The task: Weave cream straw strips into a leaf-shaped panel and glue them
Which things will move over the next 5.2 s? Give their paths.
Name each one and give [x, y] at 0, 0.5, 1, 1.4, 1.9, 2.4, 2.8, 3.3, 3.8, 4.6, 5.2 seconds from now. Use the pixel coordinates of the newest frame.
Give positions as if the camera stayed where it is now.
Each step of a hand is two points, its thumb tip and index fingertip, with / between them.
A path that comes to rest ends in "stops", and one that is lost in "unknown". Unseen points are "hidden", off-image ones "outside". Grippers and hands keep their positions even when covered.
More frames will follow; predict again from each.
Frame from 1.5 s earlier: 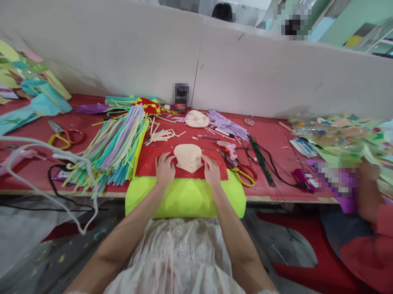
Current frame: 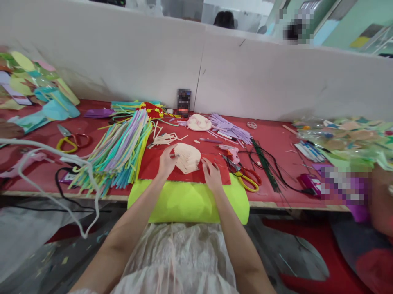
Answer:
cream woven leaf-shaped panel: [187, 158] [178, 159] stops
bunch of cream strips: [159, 137] [157, 130] [162, 124] [174, 131] [178, 136] [183, 140] [187, 142] [192, 110] [163, 130] stops
single cream strip: hidden hidden hidden [164, 123] [162, 134] [155, 141] [154, 141] [126, 138] [174, 143] [197, 149] [181, 153]
left hand: [177, 157]/[176, 144] [158, 140]/[156, 135] [156, 133]/[156, 134] [167, 139]/[167, 139] [168, 146]/[168, 147] [165, 148]/[166, 148] [162, 147]/[163, 148] [137, 145]/[143, 148] [169, 152]/[170, 155] [177, 164]/[178, 172] [174, 154]/[175, 152]
right hand: [205, 165]/[202, 159] [204, 165]/[202, 159] [206, 164]/[203, 159] [181, 151]/[178, 155] [170, 144]/[169, 149] unknown

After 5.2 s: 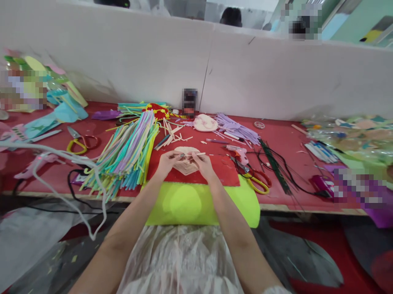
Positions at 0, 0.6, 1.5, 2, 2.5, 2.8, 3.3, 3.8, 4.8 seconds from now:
left hand: [183, 156]/[183, 154] [182, 154]/[180, 152] [184, 157]/[182, 155] [184, 157]/[182, 155] [184, 158]/[182, 156] [187, 164]/[186, 161] [185, 158]/[185, 157] stops

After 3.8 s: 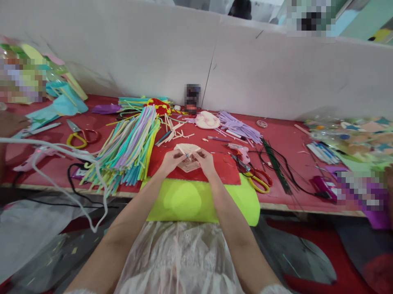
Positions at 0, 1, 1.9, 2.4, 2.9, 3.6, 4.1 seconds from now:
single cream strip: [187, 156] [187, 156] [186, 156] [187, 156] [188, 156] [199, 149] [197, 151]
left hand: [188, 156]/[186, 157] [187, 156]/[186, 158] [185, 154]/[183, 158] [185, 156]/[184, 156] [186, 156]/[186, 156] [168, 147]/[171, 148] [175, 151]/[175, 149]
right hand: [193, 152]/[193, 156] [192, 153]/[192, 156] [191, 156]/[191, 159] [194, 152]/[193, 156] [193, 151]/[193, 156] [203, 147]/[202, 151] [201, 149]/[200, 152]

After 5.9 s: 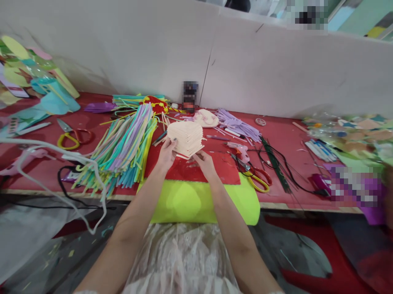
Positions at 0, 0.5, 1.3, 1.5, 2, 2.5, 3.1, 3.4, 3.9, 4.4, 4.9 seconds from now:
cream woven leaf-shaped panel: [185, 138] [180, 136] [185, 140] [186, 140] [187, 147] [188, 158] [207, 158] [210, 160] stops
single cream strip: [188, 158] [188, 159] [188, 159] [188, 159] [190, 167] [190, 174] [208, 174] [212, 176] stops
left hand: [178, 140]/[177, 135] [174, 140]/[172, 134] [179, 141]/[177, 136] [180, 141]/[178, 137] [182, 149]/[180, 142] [183, 158]/[181, 150] [199, 159]/[199, 153] [201, 161]/[197, 156] [202, 162]/[204, 161] [206, 173]/[207, 171] [210, 176]/[208, 177]
right hand: [193, 155]/[193, 155] [193, 154]/[193, 157] [193, 154]/[193, 155] [193, 154]/[193, 155] [194, 159]/[193, 161] [194, 168]/[194, 170] [211, 168]/[212, 170] [215, 169]/[215, 171] [219, 169]/[218, 174] [221, 174]/[218, 172] [218, 177]/[213, 176]

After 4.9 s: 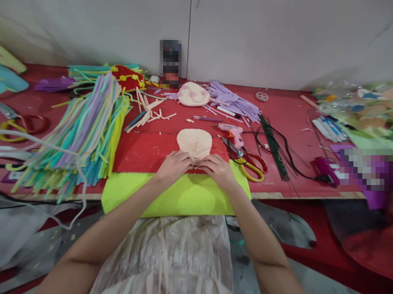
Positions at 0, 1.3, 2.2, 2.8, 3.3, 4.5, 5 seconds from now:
pink hot glue gun: [233, 132] [233, 132] [233, 132] [233, 132] [233, 132] [237, 129] [238, 149]
left hand: [193, 167]/[191, 167] [190, 176]/[192, 160] [176, 165]/[176, 151] [177, 167]/[178, 152] [175, 166]/[177, 154] [193, 187]/[198, 173] [192, 185]/[194, 167]
right hand: [201, 167]/[196, 166] [212, 171]/[208, 159] [213, 170]/[212, 156] [214, 170]/[216, 154] [215, 169]/[215, 156] [237, 132]/[242, 134] [233, 157]/[245, 153]

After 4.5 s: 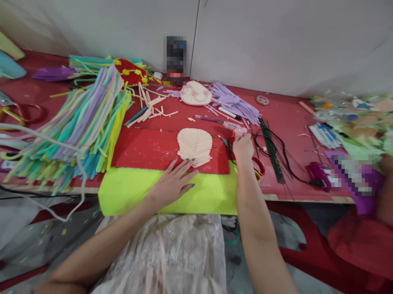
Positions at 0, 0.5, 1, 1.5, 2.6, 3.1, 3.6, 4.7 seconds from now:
pink hot glue gun: [238, 130] [238, 150] [227, 164] [225, 166] [225, 166] [227, 165] [230, 166] [235, 165]
right hand: [238, 133]/[242, 135] [233, 157]/[244, 154] [220, 174]/[233, 167] [220, 176]/[231, 169] [222, 177]/[232, 169] [224, 177]/[235, 170] [226, 177]/[237, 170] [230, 176]/[242, 171]

